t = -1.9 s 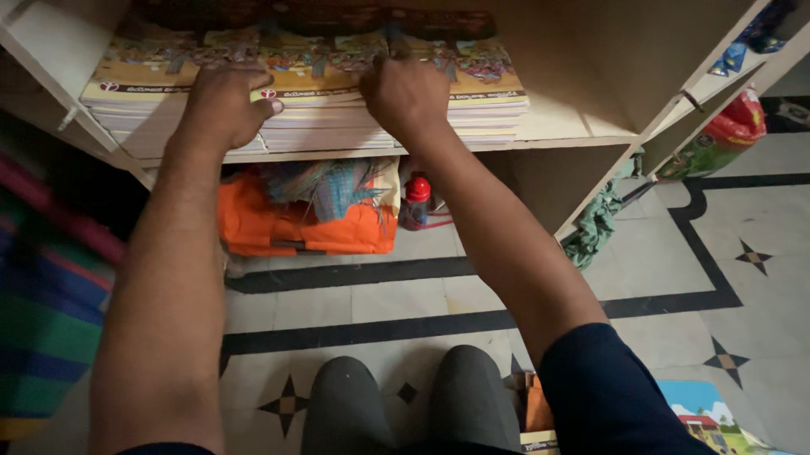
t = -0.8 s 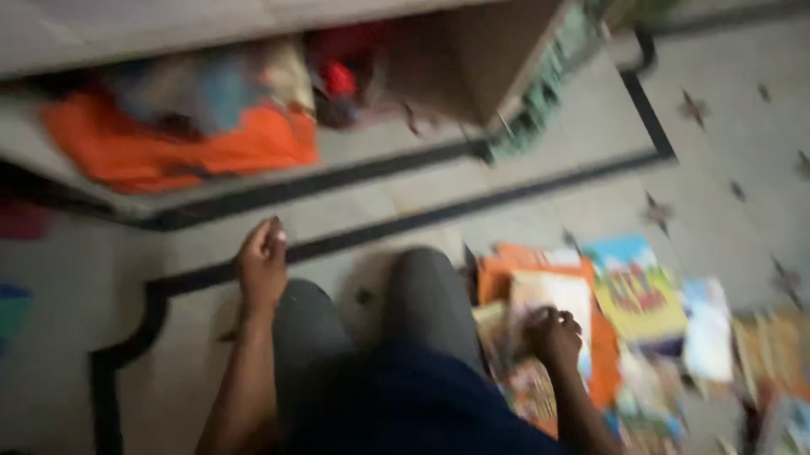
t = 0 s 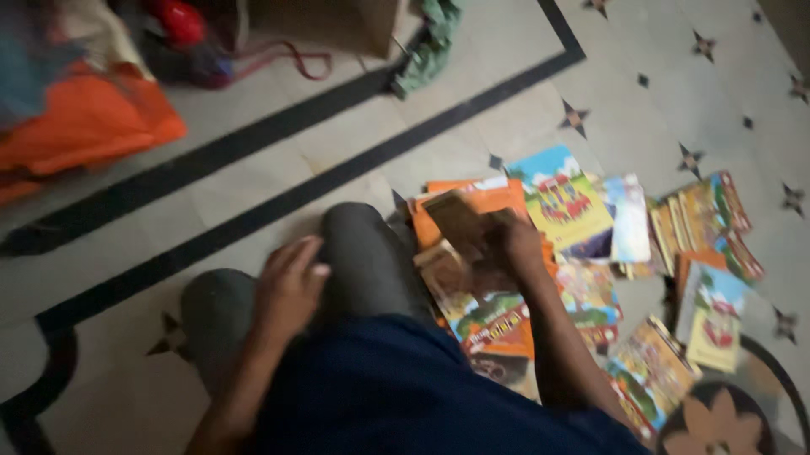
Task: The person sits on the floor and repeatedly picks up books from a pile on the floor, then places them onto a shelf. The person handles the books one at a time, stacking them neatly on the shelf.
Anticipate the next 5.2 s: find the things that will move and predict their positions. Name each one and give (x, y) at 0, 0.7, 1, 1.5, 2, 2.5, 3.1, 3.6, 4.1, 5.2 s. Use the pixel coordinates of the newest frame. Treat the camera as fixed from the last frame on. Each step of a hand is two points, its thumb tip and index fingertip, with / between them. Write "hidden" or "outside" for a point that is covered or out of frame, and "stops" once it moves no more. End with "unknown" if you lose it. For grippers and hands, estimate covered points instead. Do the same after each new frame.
picture book with tree and village cover: (461, 227) (183, 126) outside outside outside outside outside outside stops
picture book with tree and village cover: (473, 306) (473, 306) (473, 306) (473, 306) (473, 306) (473, 306) (473, 306) (473, 306) (463, 271) (188, 225)
left hand: (324, 268)/(317, 238) (178, 258)/(177, 219) (96, 89)/(39, 17) outside outside outside outside outside (249, 249)/(244, 237) (197, 309)/(191, 276)
right hand: (483, 234)/(483, 227) (348, 185)/(360, 135) (310, 43)/outside outside outside outside outside outside (485, 249)/(491, 238) (287, 218)/(289, 166)

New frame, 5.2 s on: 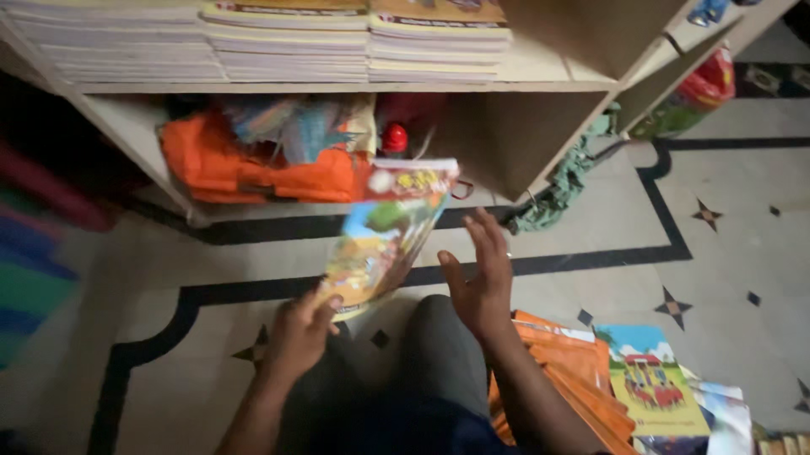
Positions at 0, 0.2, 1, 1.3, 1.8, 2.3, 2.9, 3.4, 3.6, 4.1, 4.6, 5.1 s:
picture book with tree and village cover: (383, 238) (316, 181) outside outside outside outside outside stops
left hand: (342, 299)/(343, 278) (290, 258)/(287, 234) outside outside outside (52, 1)/outside (176, 169)/(141, 140) (383, 314)/(373, 295) (406, 309)/(398, 287) (409, 310)/(397, 296) (413, 308)/(401, 295) (419, 307)/(409, 295)
right hand: (437, 258)/(455, 226) (402, 245)/(406, 209) outside outside (195, 9)/outside (194, 12)/outside (320, 220)/(320, 202) (607, 442)/(621, 437) (617, 444)/(633, 454) outside outside outside

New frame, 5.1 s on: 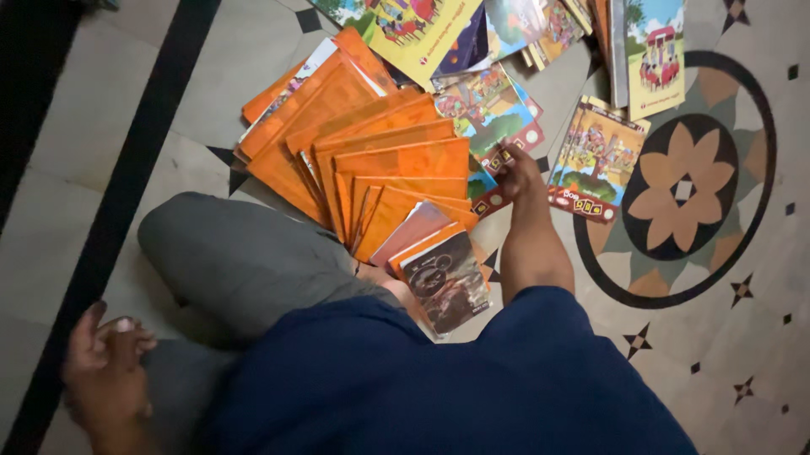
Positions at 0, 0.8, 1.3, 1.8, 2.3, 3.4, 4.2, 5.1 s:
picture book with tree and village cover: (491, 121) (507, 118) (411, 184) (275, 221) outside hidden hidden hidden
picture book with tree and village cover: hidden hidden (416, 252) (308, 299) (308, 299) (308, 299) (308, 299) hidden
picture book with tree and village cover: hidden hidden (394, 305) (238, 454) stops
left hand: (124, 318)/(103, 305) (98, 328)/(70, 316) (124, 332)/(93, 307) (175, 357)/(135, 319) outside unknown
right hand: (508, 141)/(500, 146) (527, 133)/(540, 126) (416, 135)/(403, 108) (257, 157)/(244, 150) outside unknown

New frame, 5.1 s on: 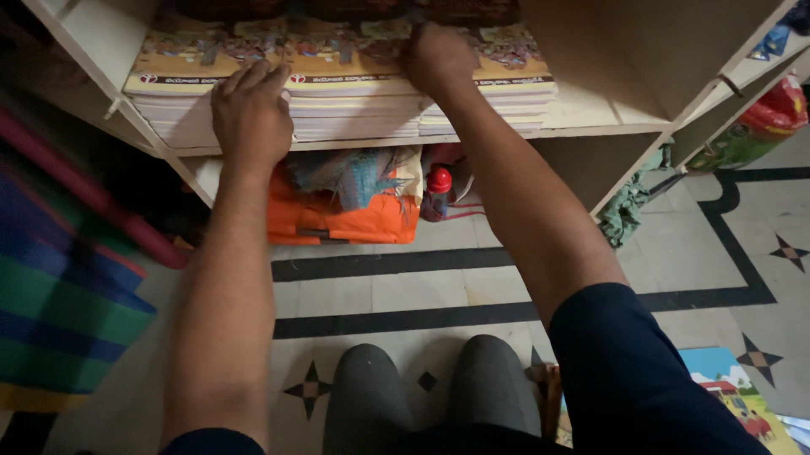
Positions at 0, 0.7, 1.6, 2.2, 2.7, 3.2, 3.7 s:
picture book with tree and village cover: (351, 47) (399, 84) stops
picture book with tree and village cover: hidden (607, 438) (637, 449) (566, 260) (581, 110) (503, 56) (481, 51)
left hand: (284, 97)/(283, 65) (302, 121)/(303, 86) (365, 132)/(363, 97) (501, 311)/(492, 271) (464, 159)/(431, 113) (416, 88)/(408, 61) (429, 93)/(411, 57)
right hand: (398, 49)/(426, 43) (622, 408)/(648, 410) outside (619, 294)/(621, 281) (592, 163)/(605, 127) (552, 60)/(547, 44) (529, 59)/(541, 65)

